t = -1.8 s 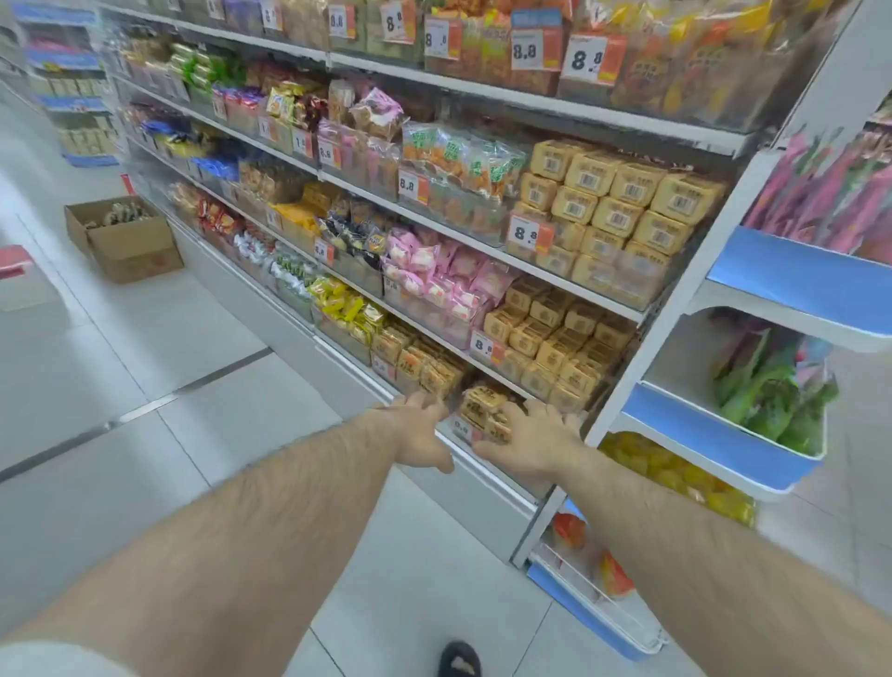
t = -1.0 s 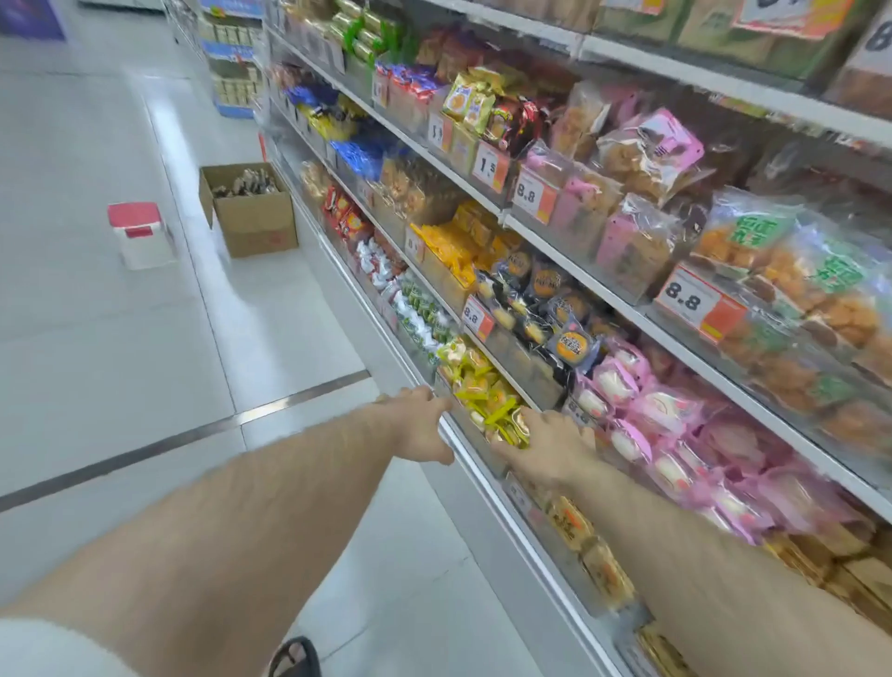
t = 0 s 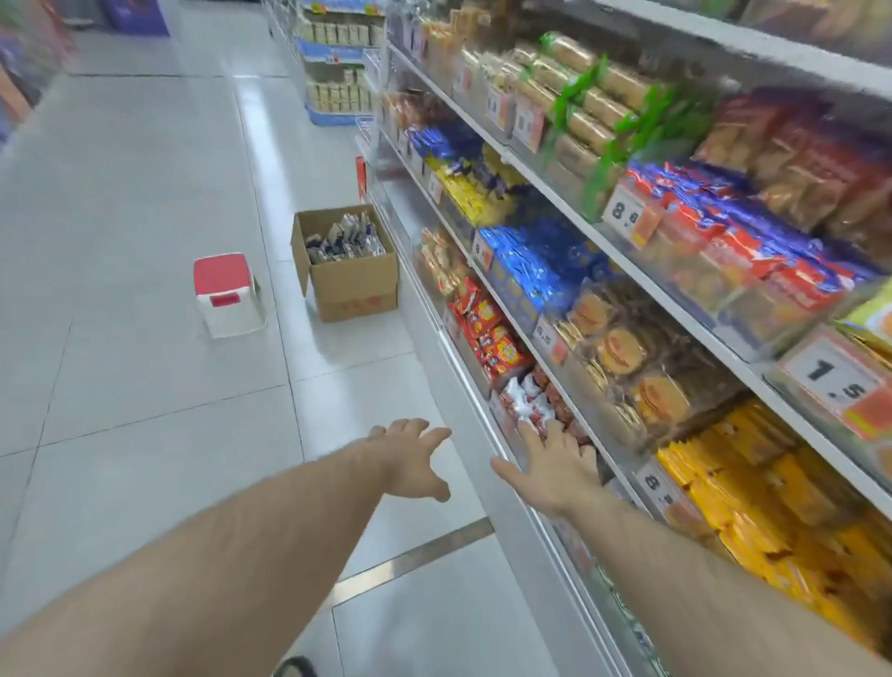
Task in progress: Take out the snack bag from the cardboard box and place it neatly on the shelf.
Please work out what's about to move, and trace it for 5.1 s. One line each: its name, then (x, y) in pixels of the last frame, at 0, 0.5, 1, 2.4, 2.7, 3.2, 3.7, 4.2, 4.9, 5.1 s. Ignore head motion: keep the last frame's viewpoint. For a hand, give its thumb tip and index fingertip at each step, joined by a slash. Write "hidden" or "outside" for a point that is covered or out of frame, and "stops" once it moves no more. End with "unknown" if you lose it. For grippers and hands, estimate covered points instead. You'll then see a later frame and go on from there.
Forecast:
clear plastic shelf bin: hidden (417, 232) (417, 232) (417, 232) (417, 232) (417, 232) (411, 220) (400, 213) stops
left hand: (446, 490)/(446, 423) (288, 290)/(302, 262) (264, 198)/(279, 183) (326, 146)/(347, 146) (349, 159)/(371, 159) (383, 218)/(396, 212) (380, 211)/(388, 209) (372, 209)/(381, 208) (339, 216)/(354, 215) (340, 221)/(352, 221)
right hand: (494, 454)/(524, 417) (331, 278)/(370, 270) (300, 201)/(329, 201) (347, 151)/(364, 165) (358, 170)/(372, 180) (389, 224)/(395, 234) (387, 224)/(388, 232) (374, 222)/(380, 226) (341, 249)/(341, 251) (344, 256)/(349, 256)

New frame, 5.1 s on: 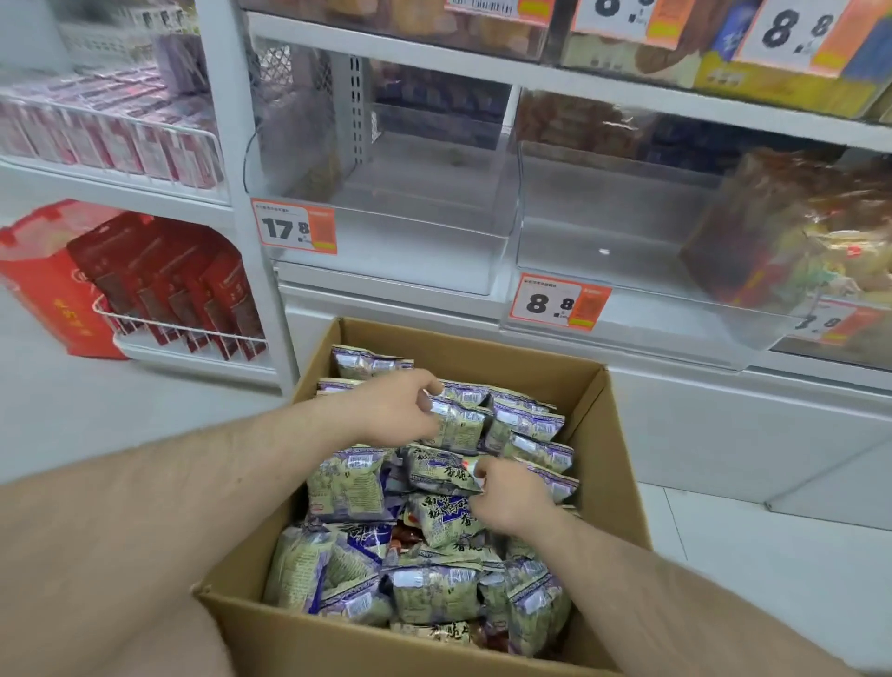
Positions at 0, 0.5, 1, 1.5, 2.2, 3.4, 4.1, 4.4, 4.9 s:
purple and green snack bag: (446, 470) (455, 433) (392, 430) (382, 388) (458, 370) (555, 211) (549, 227) (551, 221) hidden
purple and green snack bag: (449, 521) (449, 521) (455, 506) (480, 473) (463, 363) (553, 210) (546, 226) (549, 219) (555, 221)
left hand: (436, 426)/(441, 390) (419, 413)/(399, 441) (405, 412)/(370, 382) (393, 369)/(377, 356) (481, 356)/(448, 300) (517, 241)/(527, 162) (515, 243)/(524, 164) (539, 242)/(516, 167) (462, 380)/(455, 337)
right hand: (482, 501)/(478, 485) (489, 450)/(480, 420) (471, 488)/(480, 492) (487, 465)/(502, 455) (482, 356)/(478, 349) (544, 213)/(547, 219) (533, 231)/(547, 230) (557, 224)/(574, 227) (486, 345)/(494, 349)

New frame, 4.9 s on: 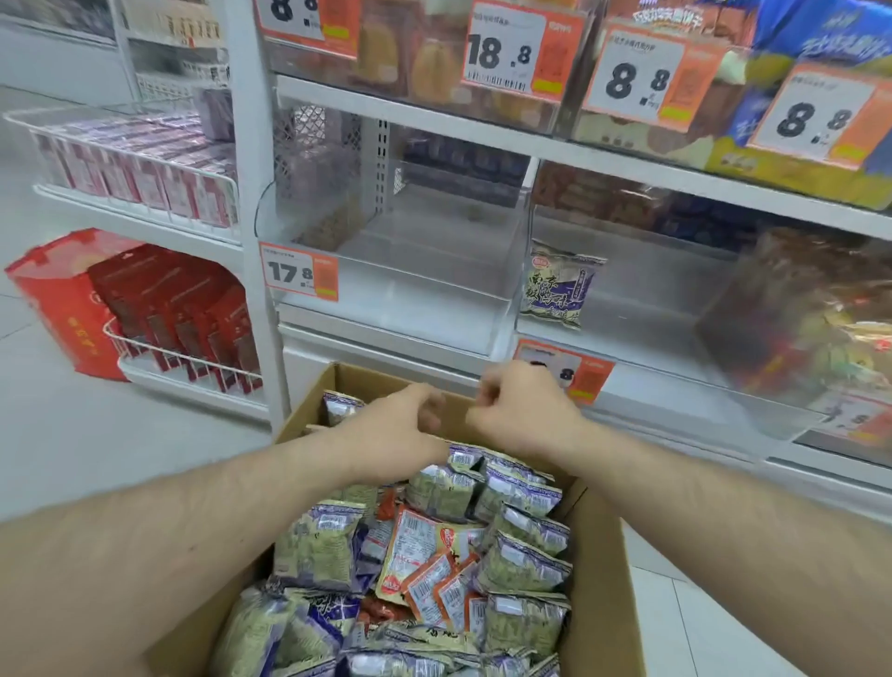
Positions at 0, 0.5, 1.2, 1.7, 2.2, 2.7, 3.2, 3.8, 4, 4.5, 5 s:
purple and green snack bag: hidden hidden (384, 498) (383, 501) (379, 478) (434, 441) (578, 350) (565, 294) (563, 298) (566, 300) hidden
purple and green snack bag: (530, 532) (530, 532) (501, 560) (494, 573) (423, 455) (437, 428) (597, 336) (563, 299) stops
left hand: (445, 447)/(445, 398) (434, 488)/(427, 479) (383, 487)/(376, 474) (378, 491)/(374, 465) (385, 461)/(390, 443) (432, 429)/(439, 399) (603, 304)/(551, 304) (530, 291)/(532, 256) (525, 299)/(534, 258) (528, 300)/(524, 247) (478, 460)/(486, 427)
right hand: (476, 411)/(483, 417) (520, 513)/(518, 514) (505, 563)/(510, 531) (509, 571)/(502, 549) (441, 507)/(443, 469) (438, 413)/(490, 351) (590, 340)/(562, 336) (547, 305)/(572, 303) (543, 307)/(569, 312) (556, 328)/(570, 324) (480, 427)/(498, 429)

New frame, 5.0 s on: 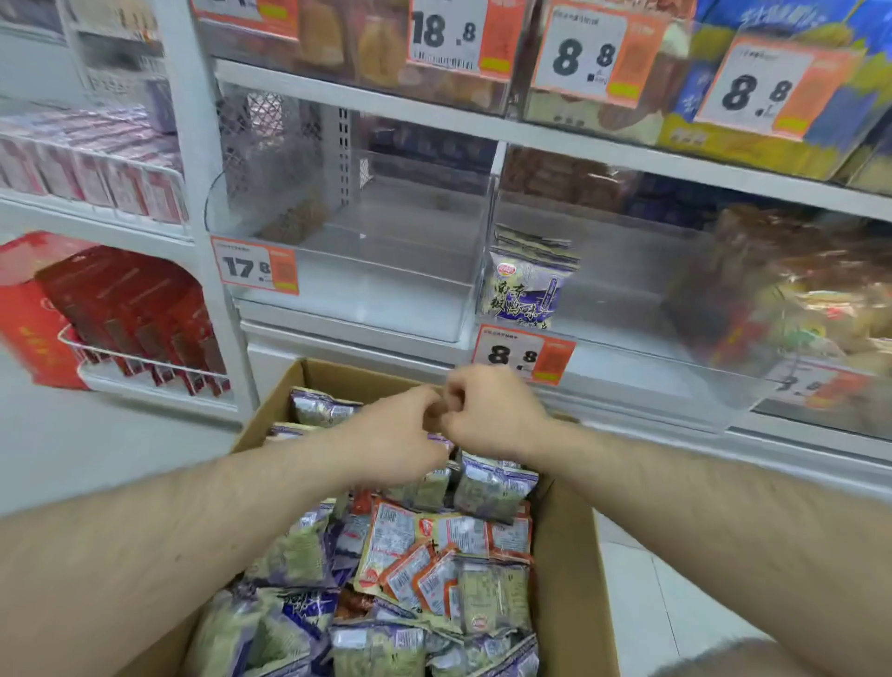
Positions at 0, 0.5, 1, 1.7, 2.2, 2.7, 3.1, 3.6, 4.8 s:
purple and green snack bag: (492, 487) (477, 488) (381, 480) (372, 495) (377, 474) (394, 427) (431, 400) (518, 353) (519, 308)
purple and green snack bag: (493, 595) (493, 595) (493, 595) (496, 612) (411, 412) (391, 442) (432, 391) (522, 341) (530, 289)
left hand: (442, 447)/(451, 413) (411, 469)/(408, 453) (402, 464)/(403, 481) (385, 477)/(359, 447) (368, 440)/(383, 444) (413, 410)/(418, 397) (424, 400)/(412, 347) (532, 340)/(494, 306) (483, 297)/(488, 290)
right hand: (444, 414)/(462, 415) (495, 482)/(491, 472) (376, 510)/(410, 485) (481, 624)/(494, 589) (425, 464)/(435, 412) (408, 472)/(418, 440) (445, 407)/(477, 332) (520, 350)/(491, 322) (515, 336)/(525, 340)

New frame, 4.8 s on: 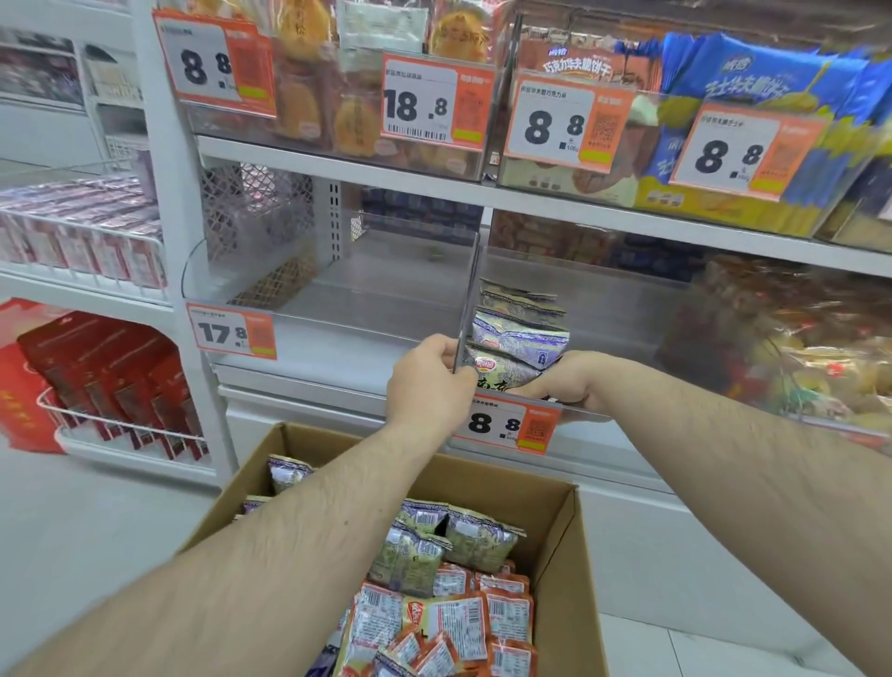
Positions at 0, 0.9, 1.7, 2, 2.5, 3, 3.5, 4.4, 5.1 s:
purple and green snack bag: outside outside outside (265, 653) (259, 631) (309, 641) (367, 606) (452, 370) (527, 276)
purple and green snack bag: hidden outside outside outside outside (393, 556) (397, 552) (654, 295) (656, 334)
left hand: (465, 361)/(470, 354) (347, 552)/(352, 538) (309, 553)/(304, 545) (318, 585)/(313, 598) (310, 635)/(292, 551) (340, 628)/(328, 589) (409, 564)/(410, 520) (467, 351)/(443, 342) (522, 261)/(490, 253)
right hand: (501, 400)/(513, 402) (373, 632)/(402, 616) (381, 674)/(388, 651) (350, 642)/(330, 612) outside (409, 610)/(418, 562) (435, 626)/(417, 554) (670, 299)/(700, 267) (661, 316)/(675, 312)

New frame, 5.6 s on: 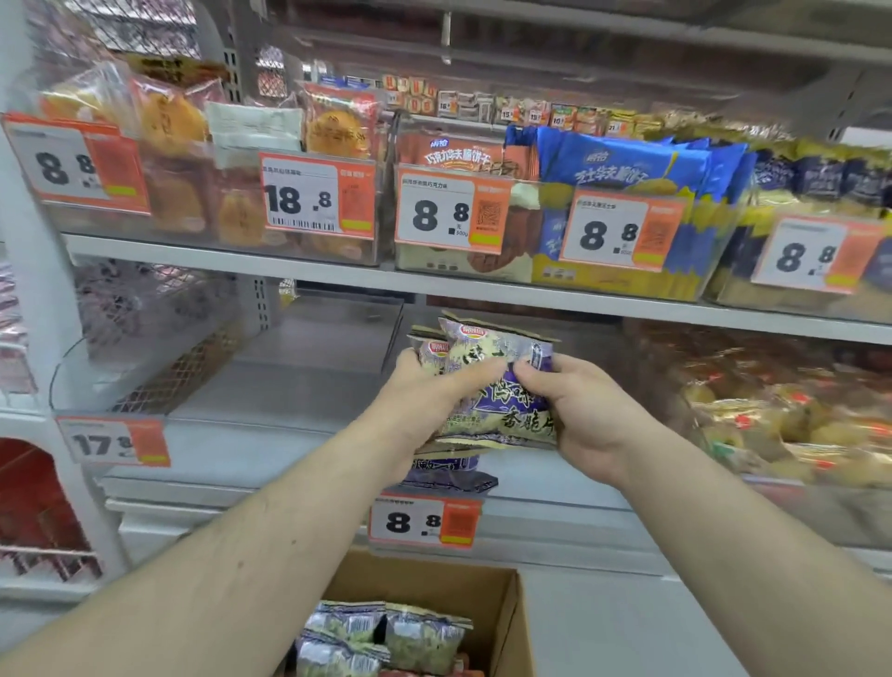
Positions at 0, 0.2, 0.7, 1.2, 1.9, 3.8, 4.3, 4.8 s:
purple and green snack bag: (467, 391) (483, 395) (550, 388) (515, 404) (507, 403) hidden hidden hidden
purple and green snack bag: (499, 381) (502, 387) (556, 380) (518, 400) (510, 399) (500, 429) stops
left hand: (514, 348)/(466, 355) (507, 381)/(480, 366) (386, 393)/(390, 362) (379, 387)/(392, 362) (406, 369)/(407, 338) outside outside outside
right hand: (510, 369)/(495, 372) (496, 394)/(477, 383) (540, 385)/(545, 381) (504, 410)/(517, 406) (536, 398)/(546, 388) outside outside outside

